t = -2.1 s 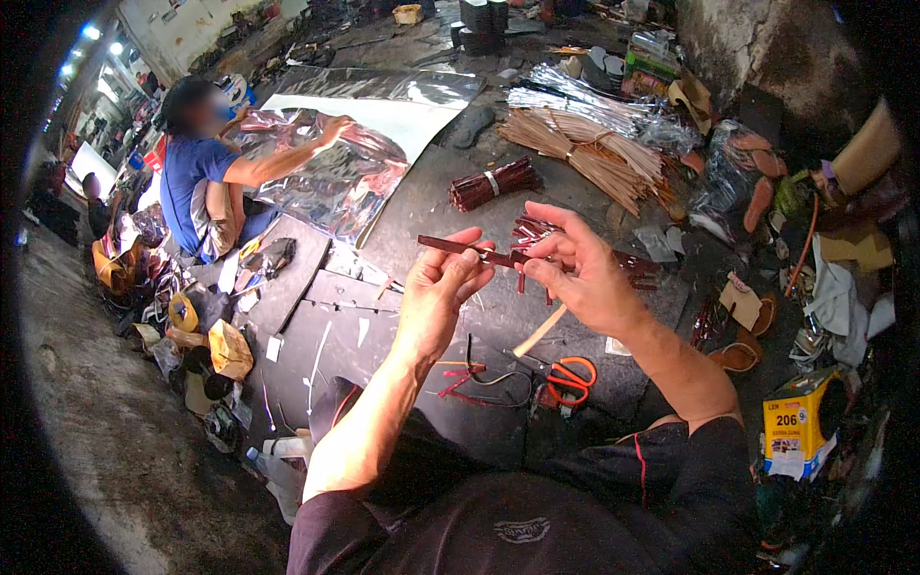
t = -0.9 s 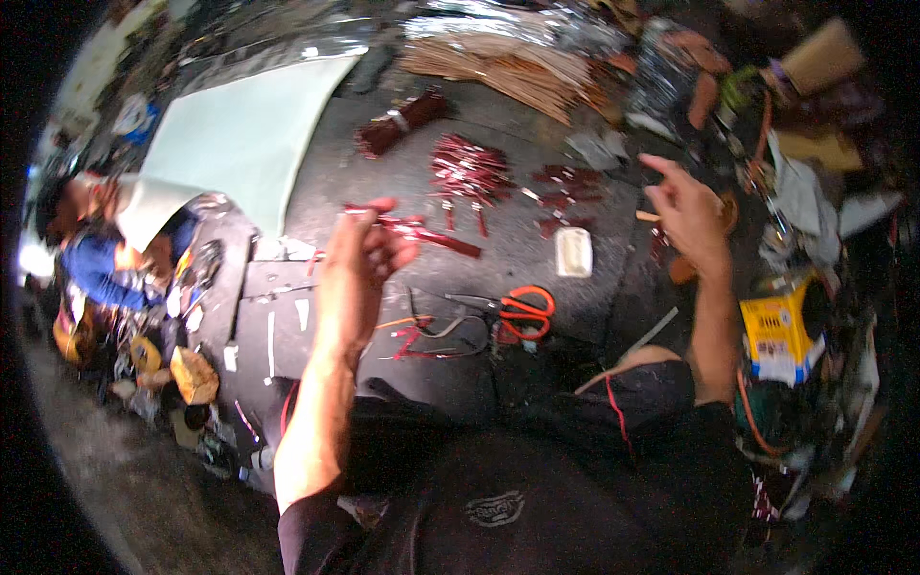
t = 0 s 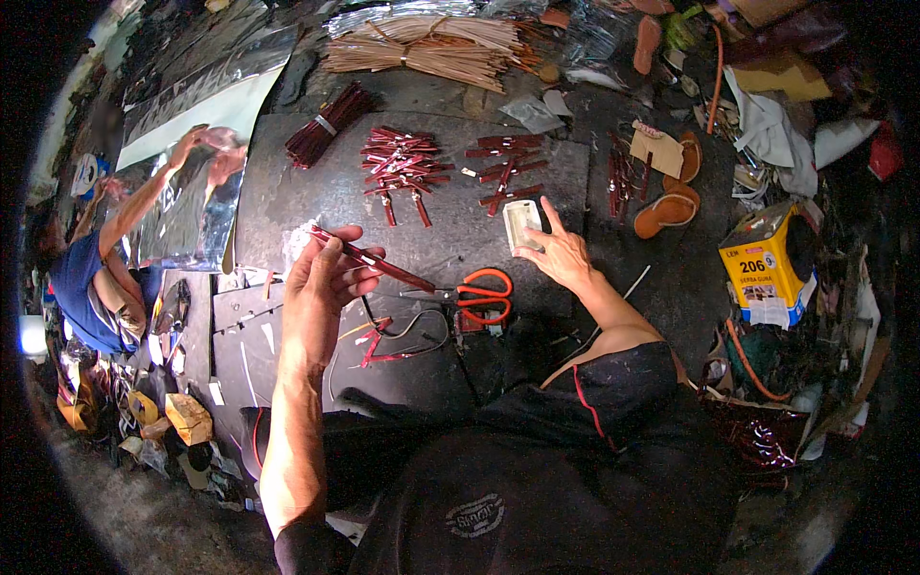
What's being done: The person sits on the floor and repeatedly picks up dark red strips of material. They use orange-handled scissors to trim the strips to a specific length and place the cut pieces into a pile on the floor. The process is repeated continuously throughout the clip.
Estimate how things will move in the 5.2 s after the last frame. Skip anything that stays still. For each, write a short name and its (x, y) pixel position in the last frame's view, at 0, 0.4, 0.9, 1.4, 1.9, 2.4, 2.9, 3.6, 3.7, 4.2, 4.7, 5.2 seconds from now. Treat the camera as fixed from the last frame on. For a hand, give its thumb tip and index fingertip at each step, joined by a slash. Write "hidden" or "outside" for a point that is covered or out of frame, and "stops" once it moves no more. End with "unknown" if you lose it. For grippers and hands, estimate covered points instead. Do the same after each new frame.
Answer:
dark red strap with metal ornament: (371, 260) (379, 267) (377, 292) (337, 314) (348, 306) (355, 303) (326, 243) (498, 180) (504, 176) hidden hidden hidden
dark red strap with metal ornament: hidden hidden hidden hidden hidden hidden hidden hidden hidden (504, 148) (502, 145) (491, 79)
thin red strip with tan backing: hidden hidden (458, 295) hidden hidden hidden (547, 167) (660, 274) (664, 274) (662, 272) (653, 278) (652, 272)
left hand: (332, 237)/(355, 231) (340, 241)/(368, 238) (330, 243)/(373, 252) (292, 270)/(333, 280) (303, 254)/(347, 264) (320, 253)/(361, 268) (292, 223)/(316, 220) (490, 185)/(490, 188) (497, 188)/(490, 192) (484, 141)/(481, 143) (488, 141)/(483, 137) (475, 90)/(474, 86)
right hand: (516, 256)/(528, 230) (518, 251)/(533, 241) (452, 274)/(404, 268) (369, 302)/(326, 307) (401, 307)/(357, 318) (402, 310)/(369, 316) (568, 104)/(553, 50) (670, 255)/(679, 216) (671, 257)/(680, 217) (674, 261)/(683, 227) (672, 263)/(676, 228) (670, 257)/(687, 213)

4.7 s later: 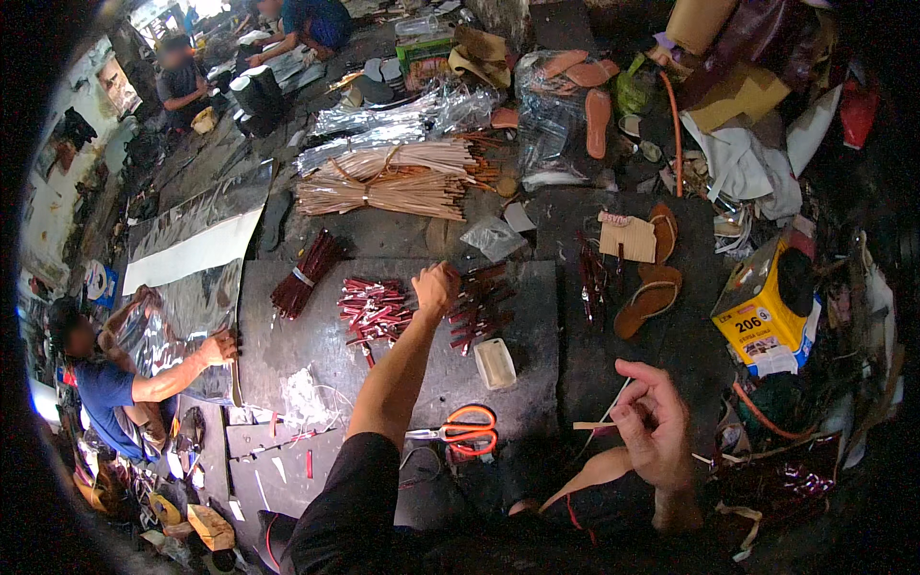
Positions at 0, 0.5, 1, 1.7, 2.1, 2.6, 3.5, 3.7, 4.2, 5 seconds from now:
dark red strap with metal ornament: (469, 275) (435, 222) (277, 401) (247, 446) (264, 443) (270, 445) (276, 454) (275, 449) stops
thin red strip with tan backing: (598, 425) (596, 420) (476, 456) (302, 472) hidden hidden (334, 473) (316, 460) (334, 467) (337, 463)
left hand: (453, 274)/(449, 270) (422, 238)/(422, 232) (247, 381)/(260, 361) (232, 448)/(245, 429) (240, 447)/(265, 425) (248, 450)/(272, 430) (265, 453)/(274, 437) (264, 448)/(276, 435) stops
right hand: (617, 407)/(623, 365) (614, 402)/(630, 350) (332, 418)/(306, 366) (262, 441)/(241, 405) (276, 446)/(258, 411) (280, 445)/(261, 407) (291, 448)/(277, 407) (289, 445)/(275, 406) (282, 440)/(277, 408) (287, 436)/(280, 402)

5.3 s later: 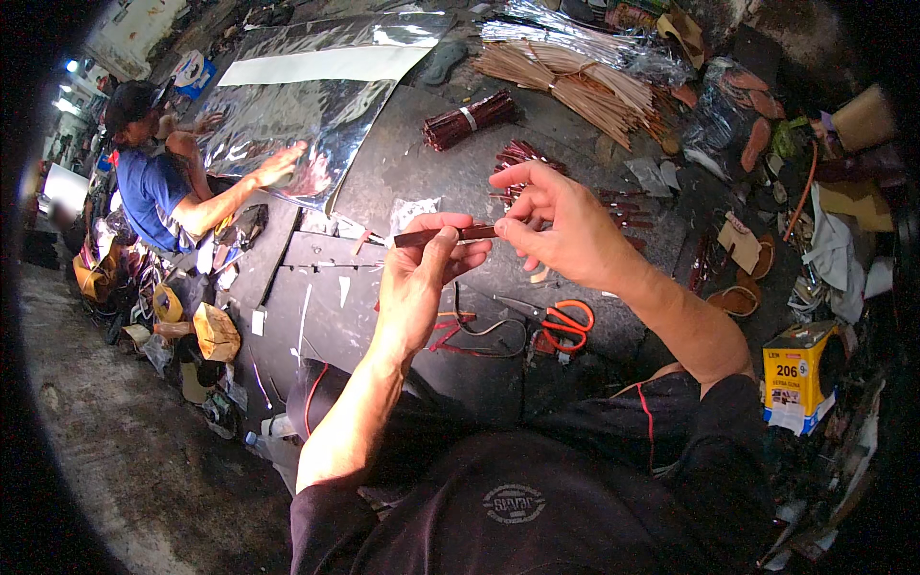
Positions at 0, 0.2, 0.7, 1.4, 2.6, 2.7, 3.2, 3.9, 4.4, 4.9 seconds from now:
dark red strap with metal ornament: (464, 234) (460, 236) (460, 243) (448, 229) (455, 205) (454, 205) (468, 214) (452, 210) (492, 223) (453, 225)
orange-handled scissors: (552, 319) (552, 319) (552, 319) (552, 319) (550, 250) (549, 249) (545, 254) (565, 286) (561, 312) (561, 312)
thin red strip with tan backing: (540, 273) (532, 266) (510, 249) (483, 228) (494, 198) (492, 199) (506, 210) (524, 225) stops
left hand: (450, 228)/(465, 221) (454, 228)/(464, 223) (468, 237)/(461, 221) (442, 226)/(441, 219) (450, 208)/(451, 196) (449, 208)/(449, 197) (469, 218)/(462, 210) (445, 211)/(445, 202) (490, 225)/(488, 211) (456, 232)/(457, 222)
right hand: (503, 228)/(499, 189) (501, 228)/(496, 186) (501, 231)/(492, 188) (553, 304)/(560, 294) (548, 295)/(567, 240) (548, 293)/(566, 240) (541, 294)/(564, 245) (562, 308)/(578, 283) (549, 227)/(546, 194) (474, 232)/(464, 197)

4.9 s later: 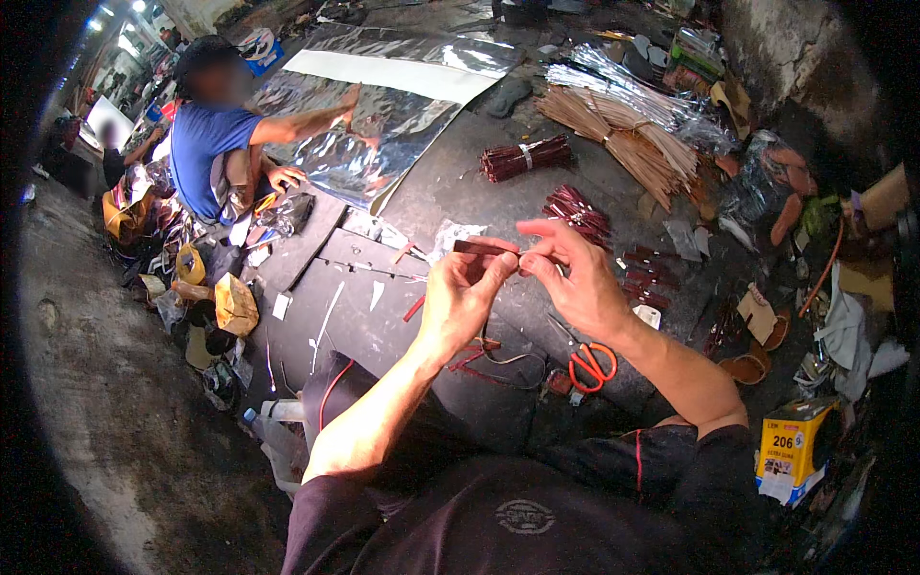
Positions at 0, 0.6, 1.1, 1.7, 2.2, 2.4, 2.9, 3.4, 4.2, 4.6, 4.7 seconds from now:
dark red strap with metal ornament: (512, 252) (546, 238) (547, 261) (725, 320) hidden hidden hidden hidden hidden hidden hidden
dark red strap with metal ornament: hidden hidden hidden (668, 254) (668, 254) (666, 247) (536, 242) (462, 254) (503, 244) (525, 272) (527, 272)
thin red strip with tan backing: (567, 265) (567, 265) (567, 265) (567, 265) (567, 265) (567, 265) (567, 265) (558, 291) (548, 265) (536, 237) (523, 244)
left hand: (514, 258)/(515, 250) (472, 231)/(482, 221) (497, 243)/(493, 230) (521, 246)/(518, 226) (505, 276)/(503, 265) (494, 288)/(492, 278) (501, 251)/(504, 247) (455, 249)/(463, 247) (482, 225)/(495, 231) (503, 241)/(502, 250) (506, 241)/(506, 249)
right hand: (531, 261)/(527, 228) (616, 246)/(598, 230) (583, 272)/(573, 254) (712, 319)/(725, 318) (667, 258)/(663, 243) (667, 260)/(665, 247) (550, 262)/(536, 244) (527, 255)/(521, 243) (529, 231)/(509, 196) (547, 248)/(534, 219) (547, 249)/(537, 220)

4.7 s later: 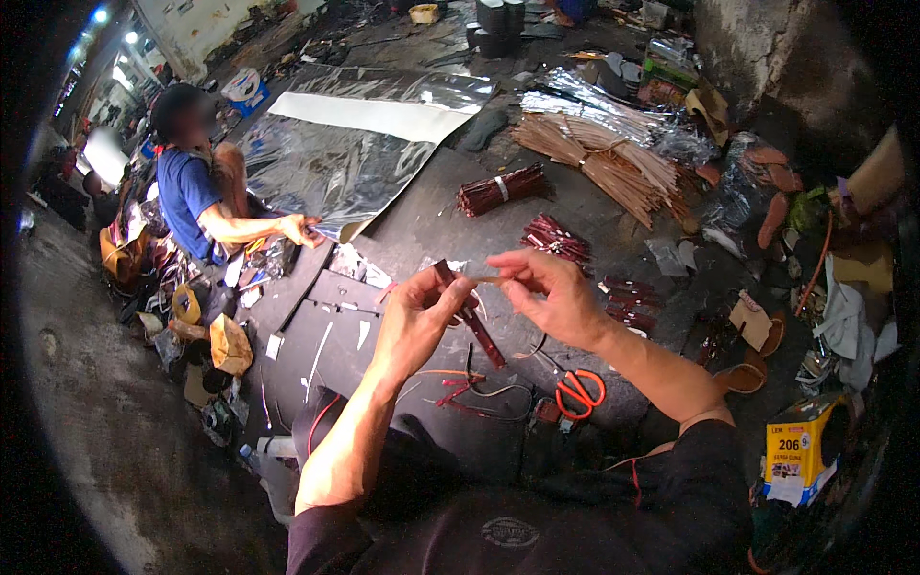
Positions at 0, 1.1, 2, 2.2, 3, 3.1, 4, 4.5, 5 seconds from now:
dark red strap with metal ornament: (470, 315) (456, 313) (478, 304) (478, 304) (480, 313) (482, 311) (480, 321) (484, 319) (464, 286)
thin red strip with tan backing: (489, 280) (519, 350) (543, 349) hidden hidden hidden hidden (558, 353) (511, 295)
left hand: (467, 280)/(471, 287) (436, 281)/(454, 271) (447, 286)/(479, 283) (450, 287)/(482, 284) (477, 303)/(485, 288) (475, 302)/(484, 289) (480, 312)/(479, 299) (481, 308)/(475, 296) (454, 285)/(453, 271)
right hand: (511, 285)/(497, 256) (510, 303)/(491, 277) (507, 305)/(502, 265) (506, 304)/(500, 267) (509, 312)/(509, 276) (515, 311)/(514, 277) (506, 315)/(503, 283) (520, 306)/(511, 282) (565, 399)/(576, 375)

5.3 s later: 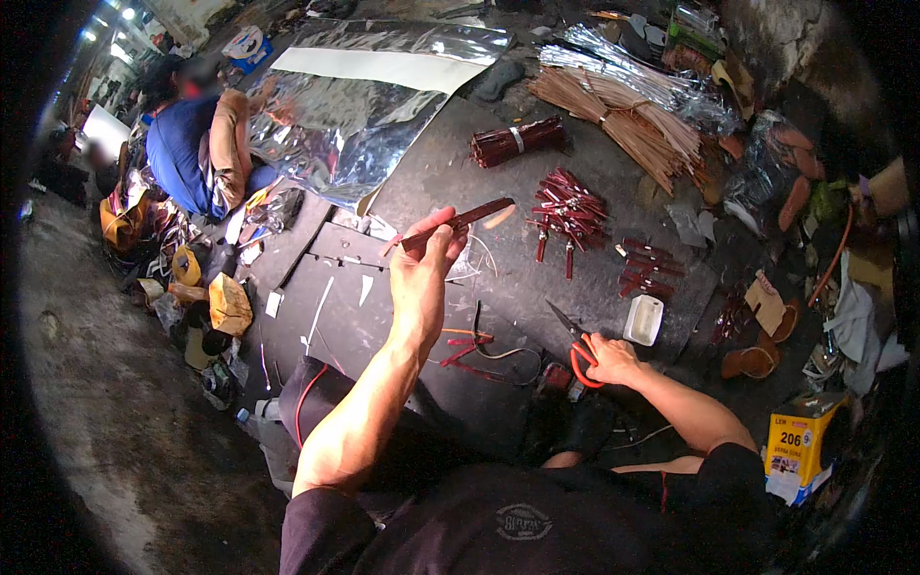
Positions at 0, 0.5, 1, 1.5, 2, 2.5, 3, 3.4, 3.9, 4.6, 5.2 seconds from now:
dark red strap with metal ornament: (459, 221) (451, 210) (456, 212) (464, 217) (472, 227) (462, 223) (515, 263) (523, 288) (531, 256) (528, 219) (558, 225)
orange-handled scissors: (579, 344) (553, 275) (553, 276) (558, 272) (548, 277) (570, 307) (587, 341) stops
thin red strip with tan backing: (499, 217) (510, 203) (515, 208) (521, 216) (508, 219) (557, 271) stops
left hand: (445, 227)/(449, 213) (436, 217)/(440, 203) (444, 220)/(446, 204) (457, 225)/(456, 207) (473, 234)/(464, 214) (454, 230)/(450, 214) (506, 262)/(507, 251) (518, 288)/(519, 278) (479, 248)/(491, 231) (479, 249)/(488, 229) (473, 244)/(471, 224)
right hand: (592, 369)/(598, 342) (546, 317)/(575, 269) (545, 317)/(576, 269) (545, 313)/(581, 264) (538, 314)/(574, 271) (565, 334)/(587, 304) (560, 263)/(561, 250) (529, 303)/(537, 307) (583, 245)/(562, 236) (572, 253)/(538, 231) (604, 258)/(594, 248)

